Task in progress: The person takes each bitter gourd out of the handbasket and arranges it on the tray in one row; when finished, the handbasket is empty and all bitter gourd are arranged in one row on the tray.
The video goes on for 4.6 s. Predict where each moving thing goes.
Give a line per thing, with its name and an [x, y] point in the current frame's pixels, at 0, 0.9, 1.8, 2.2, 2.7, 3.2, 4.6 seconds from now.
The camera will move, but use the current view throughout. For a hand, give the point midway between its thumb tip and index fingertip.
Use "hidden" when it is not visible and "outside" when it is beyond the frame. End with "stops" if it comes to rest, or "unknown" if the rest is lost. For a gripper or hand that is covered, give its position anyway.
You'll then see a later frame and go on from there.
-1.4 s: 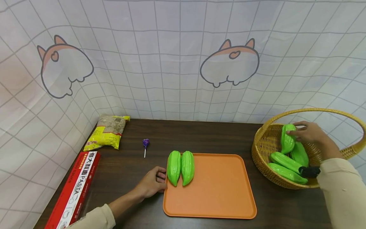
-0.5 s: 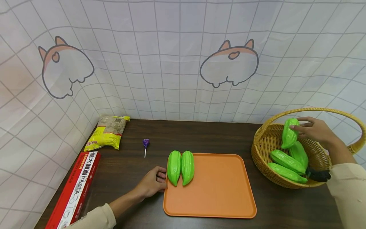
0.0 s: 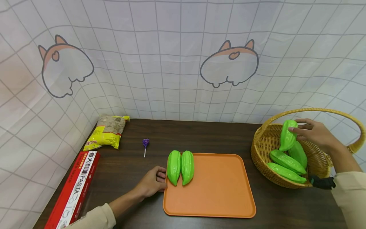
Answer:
green bitter gourd: [288, 135] [278, 145] [264, 161] [251, 165] [238, 168] [224, 168] [205, 167]
right hand: [288, 124] [279, 132] [262, 146] [249, 150] [236, 153] [222, 155] [204, 153]

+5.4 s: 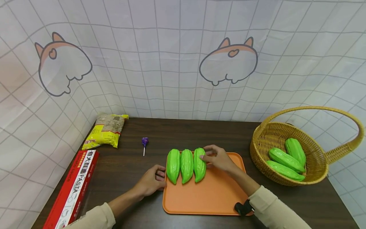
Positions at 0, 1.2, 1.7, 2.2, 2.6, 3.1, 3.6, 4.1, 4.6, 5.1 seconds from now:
right hand: [201, 151] [209, 148] [224, 145] [247, 141] [264, 139] [267, 138] [267, 142] [267, 147] [267, 150] [268, 151]

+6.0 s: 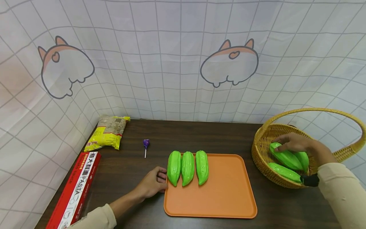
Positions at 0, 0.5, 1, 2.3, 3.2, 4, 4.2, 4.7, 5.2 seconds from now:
green bitter gourd: [286, 156] [286, 154] [287, 153] [278, 159] [253, 169] [236, 170] [232, 171] [226, 172] [222, 170]
right hand: [269, 144] [271, 140] [272, 138] [267, 143] [244, 152] [229, 153] [227, 154] [222, 155] [219, 153]

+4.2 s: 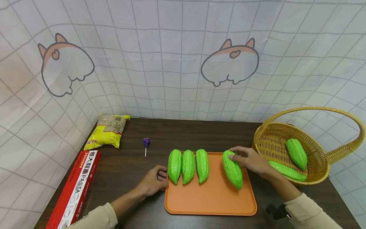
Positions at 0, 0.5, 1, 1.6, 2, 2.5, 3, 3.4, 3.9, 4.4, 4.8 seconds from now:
green bitter gourd: [232, 169] [226, 170] [222, 168] [217, 168] [215, 167] stops
right hand: [227, 152] [222, 154] [219, 152] [214, 151] [212, 152] [212, 153] [214, 152] [222, 150] [242, 149] [267, 141] [277, 132]

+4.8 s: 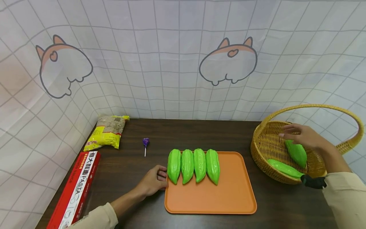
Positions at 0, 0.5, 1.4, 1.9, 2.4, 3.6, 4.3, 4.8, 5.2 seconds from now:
green bitter gourd: [297, 153] [297, 153] [297, 151] [297, 151] [296, 151] [288, 145] [283, 147] [281, 151] [278, 154]
right hand: [276, 131] [282, 131] [282, 138] [282, 141] [282, 140] [277, 132] [272, 133] [271, 138] [268, 140]

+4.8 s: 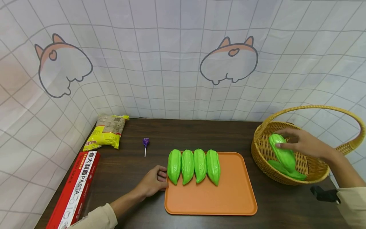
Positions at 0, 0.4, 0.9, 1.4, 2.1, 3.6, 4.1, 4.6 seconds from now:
green bitter gourd: [283, 153] [280, 155] [274, 160] [265, 163] [252, 163] [227, 167] stops
right hand: [272, 138] [269, 141] [265, 144] [257, 146] [245, 148] [223, 152] [222, 152] [225, 150]

